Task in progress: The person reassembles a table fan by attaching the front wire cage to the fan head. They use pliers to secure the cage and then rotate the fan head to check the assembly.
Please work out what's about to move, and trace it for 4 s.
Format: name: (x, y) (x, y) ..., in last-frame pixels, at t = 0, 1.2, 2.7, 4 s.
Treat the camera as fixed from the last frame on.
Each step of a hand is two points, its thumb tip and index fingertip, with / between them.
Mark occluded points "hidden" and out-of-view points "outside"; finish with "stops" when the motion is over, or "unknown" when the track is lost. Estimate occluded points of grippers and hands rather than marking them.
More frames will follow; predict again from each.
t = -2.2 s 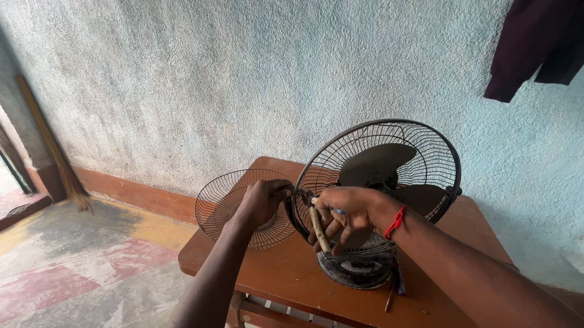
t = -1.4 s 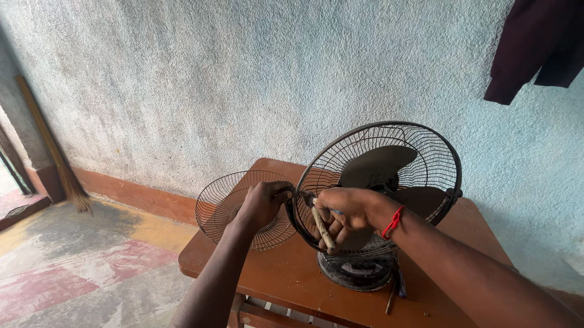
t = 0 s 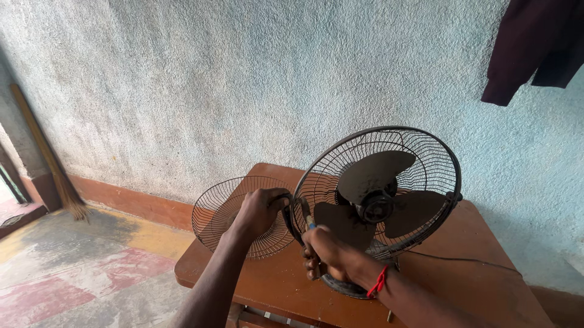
right hand: (308, 247)/(315, 242) (296, 240)/(290, 237) (322, 228)/(311, 240) (302, 247)/(306, 243)

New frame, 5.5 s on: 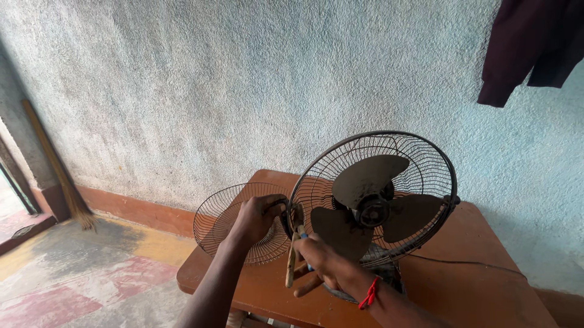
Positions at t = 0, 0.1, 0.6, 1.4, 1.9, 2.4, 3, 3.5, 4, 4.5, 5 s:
pliers with cream and blue handles: (297, 235) (299, 236) (302, 234) (311, 230) (308, 228) (305, 235) (305, 235) (303, 234) (311, 226) (305, 230) (308, 234)
right hand: (297, 249)/(296, 251) (300, 246)/(300, 251) (309, 242)/(307, 249) (322, 237)/(321, 253) (307, 239)/(306, 248) (302, 252)/(307, 258) (305, 259)/(313, 235) (304, 245)/(302, 248) (310, 226)/(312, 242) (301, 245)/(306, 242) (308, 251)/(310, 247)

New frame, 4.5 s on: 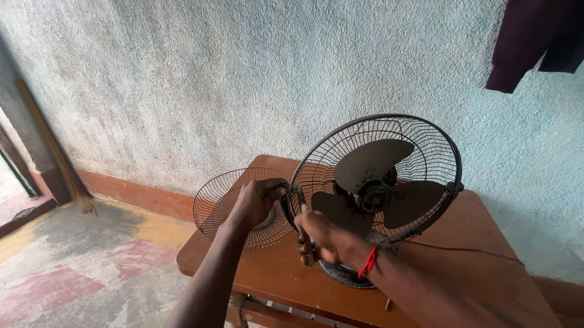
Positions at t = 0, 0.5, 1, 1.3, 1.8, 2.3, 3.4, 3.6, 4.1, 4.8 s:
right hand: (300, 230)/(305, 227) (307, 237)/(309, 232) (298, 228)/(302, 229) (300, 229)/(302, 229) (307, 220)/(304, 227) (303, 231)/(315, 239) (293, 221)/(298, 230) (291, 228)/(301, 234) (300, 230)/(307, 236) (298, 231)/(304, 231)

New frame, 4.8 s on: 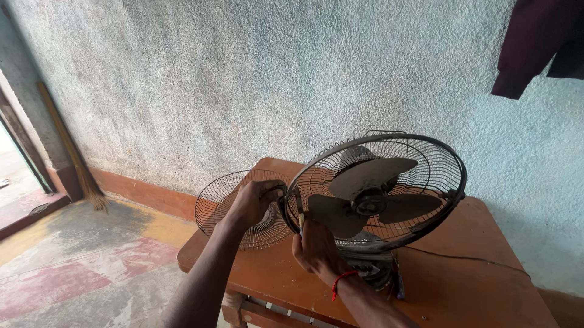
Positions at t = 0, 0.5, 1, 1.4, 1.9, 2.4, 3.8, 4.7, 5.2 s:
pliers with cream and blue handles: (302, 220) (301, 218) (297, 220) (294, 219) (294, 224) (297, 232) (309, 216) (301, 220) (299, 219)
left hand: (280, 193)/(283, 189) (289, 163)/(285, 161) (354, 142)/(357, 136) (349, 140)/(346, 144) (346, 137)/(345, 142) (347, 136)/(346, 141) (292, 192)/(288, 196) (289, 186)/(286, 197) (288, 185)/(286, 193)
right hand: (299, 233)/(305, 233) (298, 230)/(302, 229) (291, 232)/(296, 229) (287, 232)/(291, 228) (287, 238)/(293, 241) (289, 248)/(292, 241) (312, 216)/(312, 228) (298, 234)/(303, 226) (296, 233)/(298, 230)

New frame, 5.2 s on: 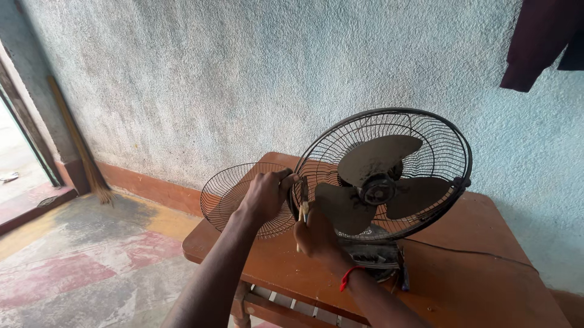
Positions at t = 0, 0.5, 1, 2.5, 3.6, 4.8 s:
pliers with cream and blue handles: (304, 209) (306, 212) (307, 205) (314, 205) (437, 284) (406, 266)
purple-handled screwdriver: (405, 277) (405, 277) (405, 277) (405, 277) (405, 277) (346, 281)
left hand: (294, 173)/(292, 181) (294, 175)/(292, 183) (293, 175)/(293, 181) (282, 189)/(281, 186) (398, 289)/(391, 287) (323, 282)/(327, 278)
right hand: (301, 222)/(303, 220) (302, 212)/(301, 225) (304, 200)/(304, 208) (305, 217)/(310, 213) (430, 291)/(436, 294) (398, 276)/(400, 274)

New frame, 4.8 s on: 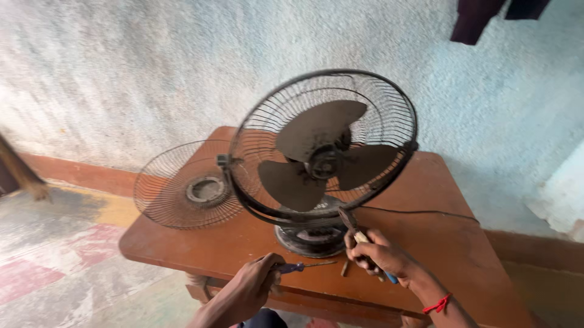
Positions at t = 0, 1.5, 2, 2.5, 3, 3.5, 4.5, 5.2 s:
pliers with cream and blue handles: (361, 240) (284, 174) (294, 177) (285, 177) (278, 185) (278, 199) (268, 202) (261, 205)
purple-handled screwdriver: (299, 267) (157, 165) (153, 163) (155, 169) (181, 180) (204, 206) (173, 215) (173, 215)
left hand: (276, 272)/(281, 266) (143, 169)/(161, 163) (156, 167)/(175, 162) (154, 170)/(174, 169) (176, 179)/(189, 181) (204, 202)/(207, 204) (223, 156)/(243, 165) (225, 165)/(220, 168)
right hand: (354, 251)/(356, 249) (269, 172)/(270, 180) (282, 179)/(281, 184) (273, 179)/(268, 185) (264, 183)/(259, 188) (272, 207)/(260, 200) (257, 212)/(260, 211) (254, 205)/(255, 211)

